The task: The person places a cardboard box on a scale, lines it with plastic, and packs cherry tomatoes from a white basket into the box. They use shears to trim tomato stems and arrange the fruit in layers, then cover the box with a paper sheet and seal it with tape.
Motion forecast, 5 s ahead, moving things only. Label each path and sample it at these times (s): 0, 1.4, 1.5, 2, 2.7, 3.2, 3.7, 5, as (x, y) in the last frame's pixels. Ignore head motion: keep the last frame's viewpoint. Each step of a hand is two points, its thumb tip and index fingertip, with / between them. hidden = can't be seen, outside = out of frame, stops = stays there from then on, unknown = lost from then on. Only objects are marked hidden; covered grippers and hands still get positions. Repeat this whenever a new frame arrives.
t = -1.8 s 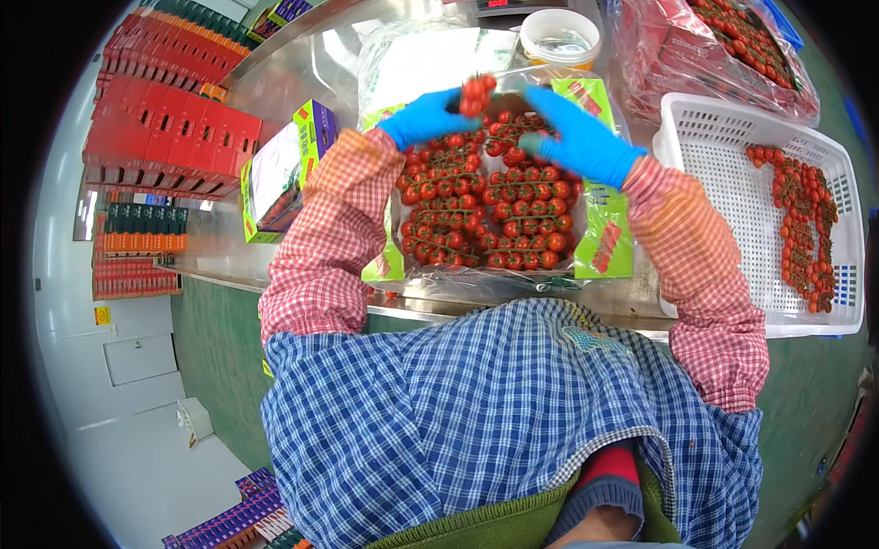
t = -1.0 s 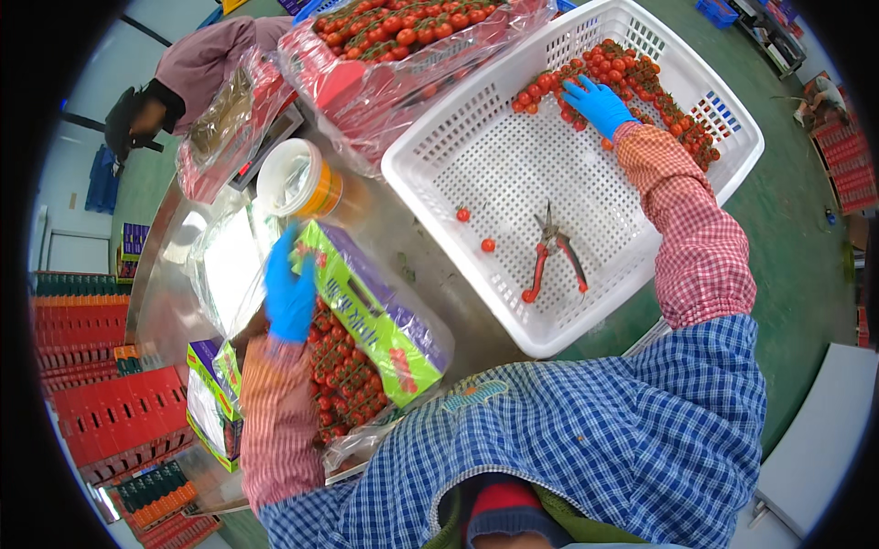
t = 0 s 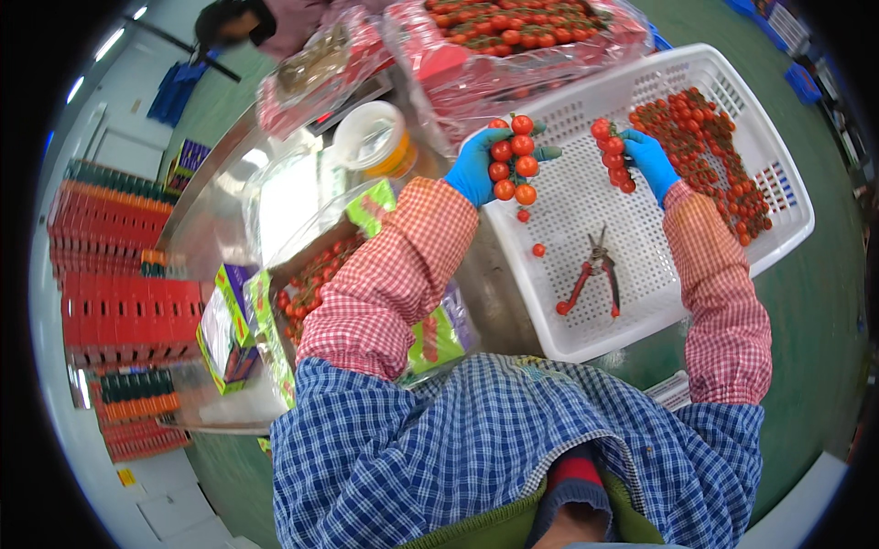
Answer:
cherry tomato truss: hidden hidden hidden hidden hidden (694, 100) (694, 100) (724, 131)
left hand: (509, 127)/(539, 127) (330, 257)/(315, 224) (318, 310)/(296, 277) (329, 316)/(309, 287) (384, 234)/(350, 206) (338, 221)/(325, 195) (632, 127)/(638, 101) (652, 117)/(666, 114)
right hand: (615, 139)/(607, 145) (449, 211)/(432, 176) (511, 203)/(512, 158) (540, 211)/(552, 168) (416, 245)/(402, 195) (519, 212)/(501, 182) (728, 143)/(720, 119) (735, 131)/(716, 119)

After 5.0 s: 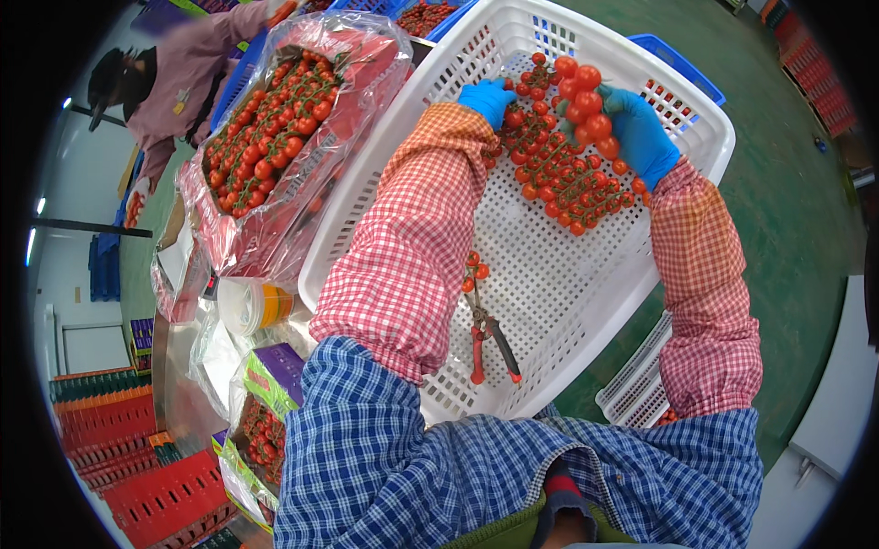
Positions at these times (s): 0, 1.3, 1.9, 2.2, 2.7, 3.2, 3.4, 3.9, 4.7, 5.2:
cherry tomato truss: (586, 107) (388, 378) (333, 447) (319, 444) hidden hidden hidden hidden hidden hidden
cherry tomato truss: hidden (460, 271) (460, 271) (460, 271) (460, 271) (460, 271) (460, 271) (460, 271) (581, 164) (296, 394)
left hand: (492, 111)/(508, 94) (315, 442)/(307, 435) (330, 418)/(303, 407) (324, 450)/(287, 441) (320, 435)/(295, 418) (310, 461)/(290, 452) (308, 468)/(291, 459) (302, 473)/(278, 458) (265, 438)/(248, 428) (300, 387)/(264, 378)
right hand: (603, 94)/(568, 89) (403, 380)/(365, 355) (335, 462)/(320, 442) (325, 462)/(319, 434) (358, 447)/(338, 431) (340, 464)/(311, 444) (339, 469)/(310, 453) (332, 497)/(299, 471) (551, 165)/(534, 149) (288, 382)/(293, 355)

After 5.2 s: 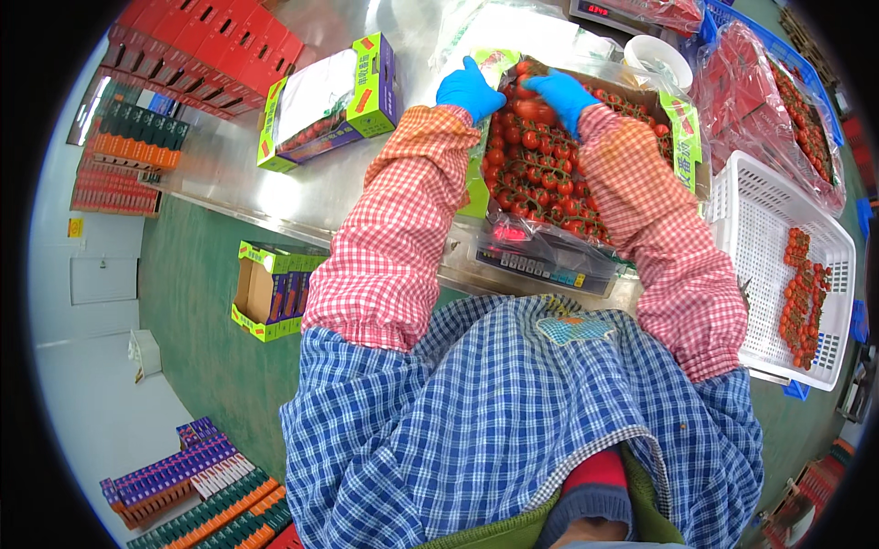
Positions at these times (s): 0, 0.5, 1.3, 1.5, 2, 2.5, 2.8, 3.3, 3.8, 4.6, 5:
cherry tomato truss: hidden hidden hidden hidden (683, 158) (692, 142) (688, 142) (672, 110) (444, 92) hidden hidden
cherry tomato truss: hidden hidden hidden hidden (712, 218) (712, 218) (723, 223) (668, 179) (728, 229) (565, 146) hidden
left hand: (502, 101)/(466, 68) (439, 98)/(432, 65) (714, 158)/(729, 149) (741, 194)/(751, 179) (674, 114)/(672, 109) (704, 167)/(684, 133) (693, 140)/(690, 123) (676, 108)/(682, 107) (438, 111)/(463, 79) (472, 229)/(489, 192) (486, 202)/(500, 155)
right hand: (524, 82)/(533, 79) (445, 98)/(437, 94) (745, 234)/(744, 233) (751, 231)/(755, 235) (711, 175)/(716, 181) (707, 223)/(732, 199) (719, 201)/(713, 206) (670, 188)/(696, 171) (733, 217)/(735, 223) (603, 156)/(568, 117) (533, 228)/(514, 171)

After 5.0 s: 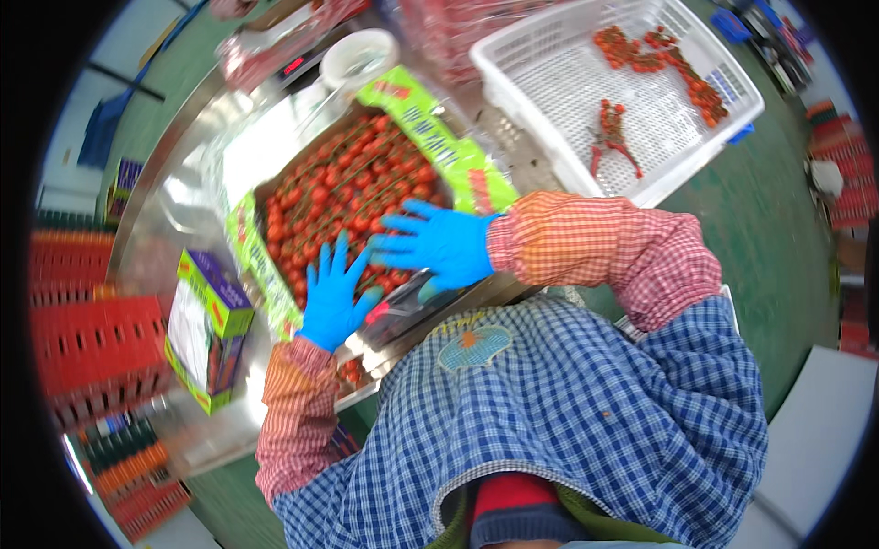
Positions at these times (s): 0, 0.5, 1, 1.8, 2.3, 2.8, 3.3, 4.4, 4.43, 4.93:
cherry tomato truss: (611, 124) (571, 133) (588, 98) (338, 266) hidden hidden hidden hidden hidden hidden
cherry tomato truss: (611, 47) (611, 47) (563, 44) (266, 273) hidden hidden hidden hidden hidden hidden
small cherry tomato cluster: hidden hidden hidden (550, 59) (550, 59) (550, 59) (568, 61) hidden hidden hidden
cherry tomato truss: (648, 62) (648, 62) (648, 62) (648, 62) (648, 62) (648, 62) (626, 59) hidden hidden hidden
left hand: (377, 298)/(363, 250) (423, 111)/(429, 87) (564, 86)/(555, 65) (273, 241)/(296, 216) (352, 278)/(345, 239) (384, 69)/(384, 47) (558, 84)/(550, 58) (336, 263)/(325, 232) (338, 262)/(330, 230) (270, 169)/(271, 145)
right hand: (424, 299)/(374, 268) (551, 135)/(563, 128) (576, 117)/(592, 108) (380, 210)/(353, 177) (404, 261)/(364, 247) (601, 81)/(575, 52) (599, 79)/(594, 85) (383, 246)/(343, 223) (383, 248)/(346, 221) (550, 55)/(551, 29)

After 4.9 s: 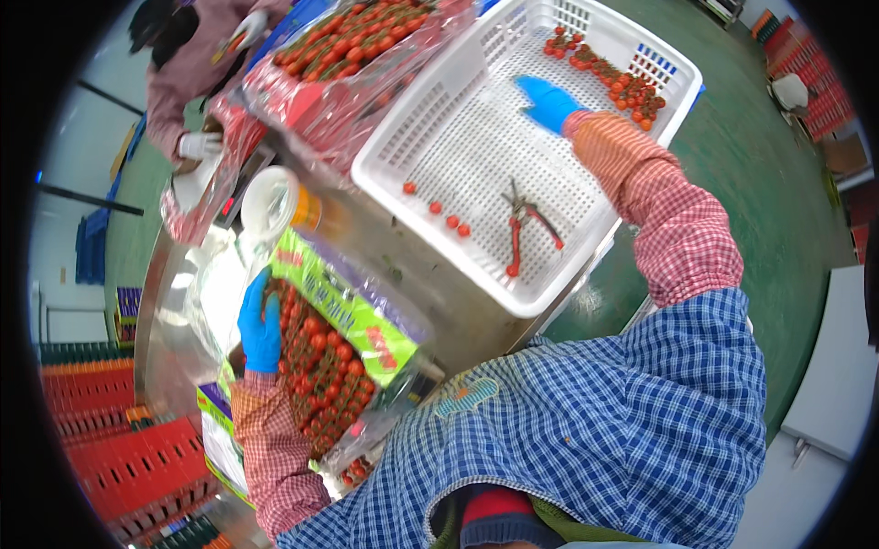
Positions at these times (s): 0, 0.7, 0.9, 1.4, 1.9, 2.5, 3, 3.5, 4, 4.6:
small cherry tomato cluster: (563, 43) (563, 43) (563, 43) (563, 43) (513, 141) outside hidden hidden hidden hidden
small cherry tomato cluster: (585, 59) (548, 104) (536, 118) (513, 158) (510, 179) hidden hidden hidden hidden hidden
small cherry tomato cluster: hidden hidden hidden hidden hidden hidden (646, 145) (646, 145) (604, 177) (539, 134)
cherry tomato truss: hidden hidden hidden hidden (664, 142) (664, 142) (664, 142) (664, 142) (635, 158) (601, 142)
left hand: (272, 298)/(266, 272) (572, 100)/(580, 74) (536, 121)/(537, 99) (511, 182)/(493, 154) (484, 164)/(493, 165) outside/(294, 539) (318, 486)/(318, 480) (255, 266)/(241, 240) (581, 212)/(577, 183) (544, 130)/(535, 133)
right hand: (521, 108)/(515, 78) (599, 149)/(577, 130) (604, 150)/(576, 136) (568, 121)/(548, 101) (505, 154)/(503, 144) (584, 112)/(570, 97) (639, 114)/(636, 93) (670, 128)/(656, 123) (638, 133)/(646, 118) (607, 144)/(604, 143)

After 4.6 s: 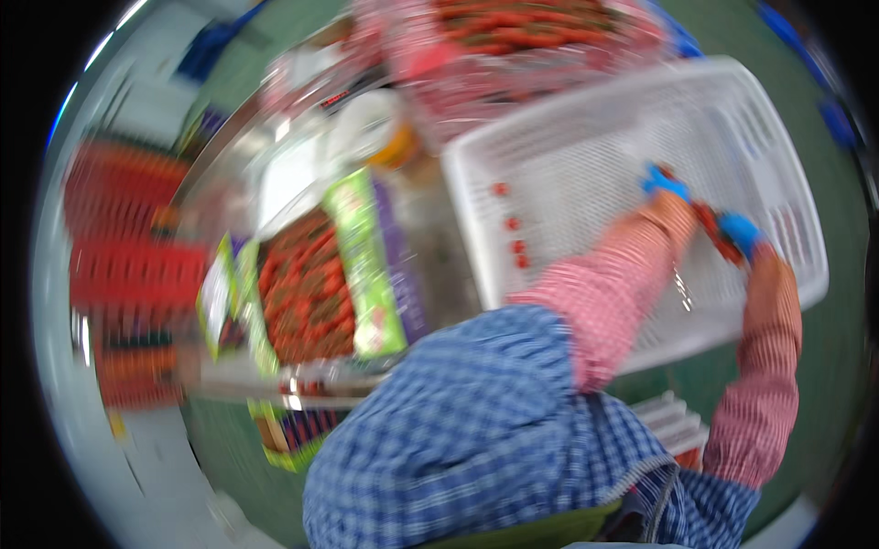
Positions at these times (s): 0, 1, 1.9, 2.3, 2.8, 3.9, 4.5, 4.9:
small cherry tomato cluster: (665, 176) (324, 212) hidden hidden hidden hidden hidden hidden
cherry tomato truss: (714, 231) (397, 187) hidden hidden hidden hidden hidden hidden
orange-red cherry tomato truss: (696, 252) (696, 252) (696, 252) (697, 262) (472, 133) (645, 246) hidden hidden
left hand: (678, 181)/(670, 179) (373, 200)/(368, 164) (305, 201)/(303, 172) (266, 234)/(261, 211) (334, 231)/(325, 198) (516, 195)/(540, 185) (639, 208)/(639, 201) (629, 210)/(631, 201)
right hand: (717, 235)/(716, 233) (418, 219)/(396, 156) (576, 151)/(580, 114) (692, 256)/(693, 240) (524, 105)/(515, 79) (646, 233)/(663, 231) (680, 252)/(686, 254) (712, 248)/(711, 251)

